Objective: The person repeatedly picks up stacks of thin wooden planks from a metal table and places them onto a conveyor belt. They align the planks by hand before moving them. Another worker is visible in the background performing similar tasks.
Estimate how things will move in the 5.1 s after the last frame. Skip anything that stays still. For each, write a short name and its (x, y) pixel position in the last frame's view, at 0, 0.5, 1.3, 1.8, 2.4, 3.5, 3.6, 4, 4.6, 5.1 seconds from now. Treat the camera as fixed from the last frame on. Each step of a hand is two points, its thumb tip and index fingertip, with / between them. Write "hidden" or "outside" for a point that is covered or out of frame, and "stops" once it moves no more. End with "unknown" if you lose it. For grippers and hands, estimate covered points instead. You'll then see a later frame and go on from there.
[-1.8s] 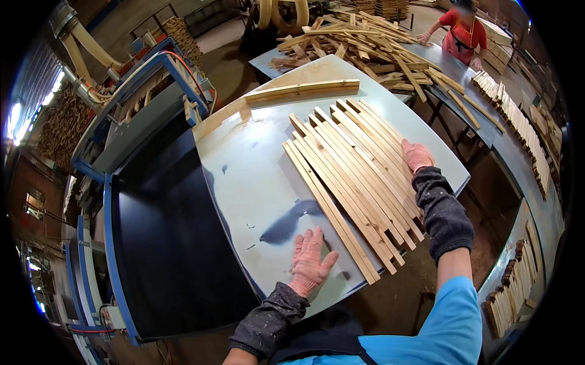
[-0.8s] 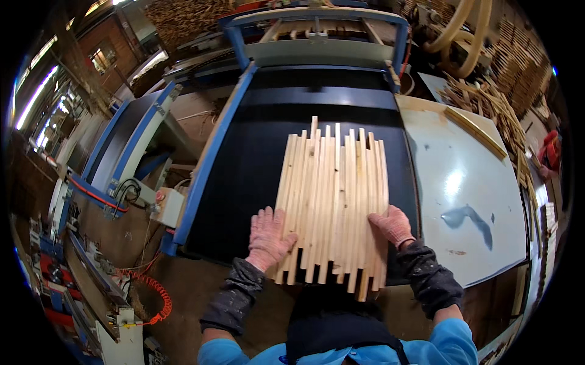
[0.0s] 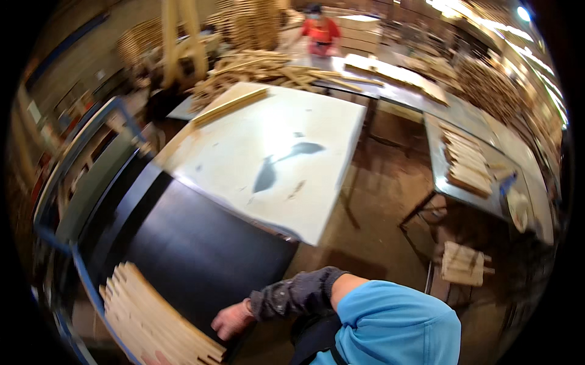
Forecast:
wide batch of thin pale wooden planks: (395, 74) (395, 74) (395, 74) (395, 74) (395, 74) (397, 75) (397, 75) (401, 80) (401, 91) (398, 95)
left hand: (158, 354)/(145, 351) (354, 214)/(356, 207) (391, 140)/(387, 143) (409, 120)/(406, 126) (402, 89)/(395, 89) (387, 75)/(381, 75) (385, 75)/(381, 75) (382, 80)/(380, 81) (376, 89)/(372, 90) (379, 84)/(372, 83)
right hand: (232, 338)/(230, 332) (381, 233)/(374, 231) (416, 170)/(413, 174) (422, 140)/(420, 148) (417, 101)/(418, 105) (414, 86)/(422, 85) (415, 86)/(422, 85) (415, 91)/(422, 89) (419, 104)/(425, 106) (422, 96)/(425, 97)

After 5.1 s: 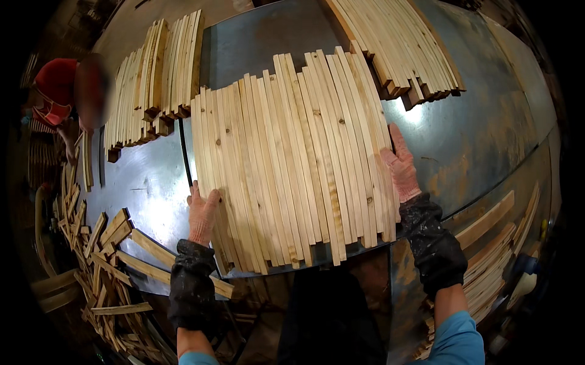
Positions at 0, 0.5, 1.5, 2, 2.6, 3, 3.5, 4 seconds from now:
wide batch of thin pale wooden planks: (292, 164) (302, 209) (292, 266) (240, 343) outside outside outside outside
left hand: (216, 194)/(201, 184) (229, 248)/(230, 229) (233, 343)/(223, 314) outside outside outside outside outside
right hand: (383, 151)/(391, 128) (384, 221)/(390, 197) (402, 263)/(383, 231) outside/(256, 335) outside outside outside outside

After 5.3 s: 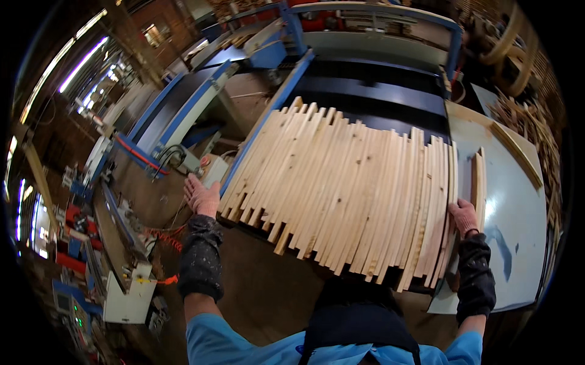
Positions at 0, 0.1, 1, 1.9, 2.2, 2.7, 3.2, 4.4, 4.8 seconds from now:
small bunch of wooden planks: (478, 192) (477, 190) (471, 212) (470, 163) stops
left hand: (215, 183)/(188, 176) (214, 185)/(189, 176) (205, 181)/(190, 164) (436, 325)/(438, 322) (468, 323)/(466, 321) (511, 306)/(507, 307) unknown
right hand: (451, 204)/(451, 205) (455, 203)/(452, 204) (469, 216)/(476, 207) (461, 328)/(471, 320) (460, 348)/(463, 345) (466, 347)/(462, 347) (481, 351)/(477, 352) unknown

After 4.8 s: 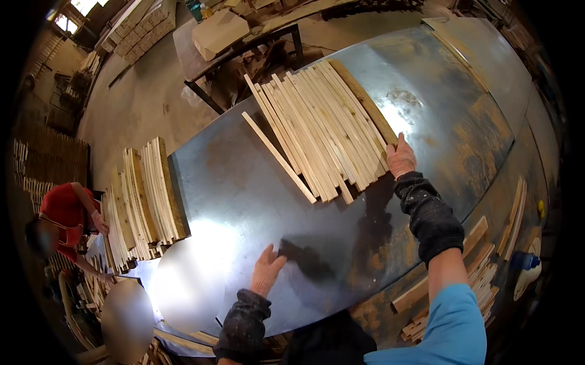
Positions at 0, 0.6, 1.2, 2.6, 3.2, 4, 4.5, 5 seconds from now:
batch of thin pale wooden planks: (320, 130) (317, 133) (315, 138) (274, 352) outside outside outside outside
left hand: (285, 258)/(271, 247) (295, 204)/(285, 177) (266, 152)/(253, 148) outside/(256, 361) outside outside outside outside
right hand: (389, 146)/(401, 134) (372, 139)/(379, 138) (367, 107)/(375, 109) (323, 304)/(337, 303) outside outside outside outside

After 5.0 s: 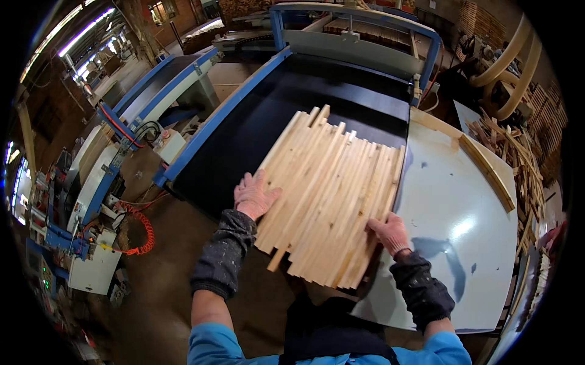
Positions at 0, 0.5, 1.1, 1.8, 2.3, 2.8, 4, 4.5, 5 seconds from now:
batch of thin pale wooden planks: (334, 205) (254, 166) (248, 159) (243, 151) (243, 151) hidden hidden hidden hidden
small bunch of wooden planks: (285, 160) (207, 125) (207, 125) (207, 125) (207, 125) hidden hidden hidden hidden
orange-brown wooden plank: hidden hidden (278, 151) (281, 147) (254, 160) outside outside outside outside
left hand: (279, 191)/(260, 171) (234, 185)/(223, 166) (273, 201)/(267, 190) (264, 186)/(259, 185) (246, 213)/(251, 207) (322, 302)/(342, 304) (365, 266)/(364, 260) (375, 286)/(370, 283) (417, 279)/(419, 278)
right hand: (372, 222)/(374, 223) (275, 174)/(292, 174) (284, 172)/(289, 171) (293, 176)/(297, 172) (288, 192)/(296, 188) (355, 324)/(354, 319) outside/(271, 363) (294, 340)/(290, 339) (382, 355)/(378, 357)

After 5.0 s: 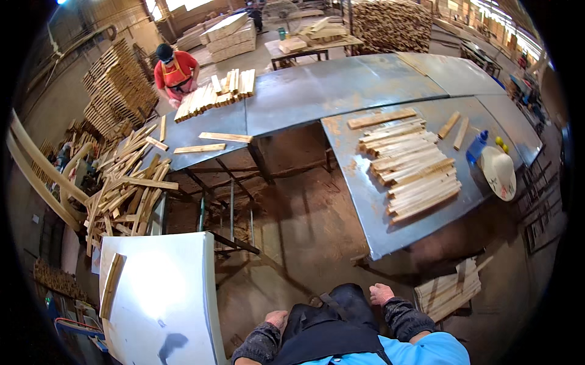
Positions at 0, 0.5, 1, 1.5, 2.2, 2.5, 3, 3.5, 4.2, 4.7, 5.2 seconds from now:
few yellow-brown wooden planks: (232, 82) (232, 82) (232, 82) (232, 82) (232, 82) (232, 82) (271, 79) (271, 79) (273, 79) (273, 81) (273, 75)
few pale wooden planks: (217, 85) (217, 85) (217, 85) (217, 85) (217, 85) (217, 85) (217, 85) (217, 85) (252, 82) (249, 85) (251, 94)
left hand: (288, 315)/(286, 316) (273, 264)/(273, 267) (270, 238)/(271, 239) (254, 184)/(256, 187) (278, 122)/(275, 128) (275, 90)/(267, 91) (271, 87)/(261, 84) (272, 86)/(266, 82) (265, 89)/(253, 82) (262, 90)/(250, 86) (259, 102)/(249, 100)
right hand: (371, 289)/(374, 291) (339, 237)/(340, 241) (314, 183)/(316, 185) (310, 150)/(312, 155) (296, 104)/(301, 105) (284, 89)/(292, 84) (276, 91)/(282, 85) (274, 92)/(279, 86) (282, 98)/(285, 89) stops

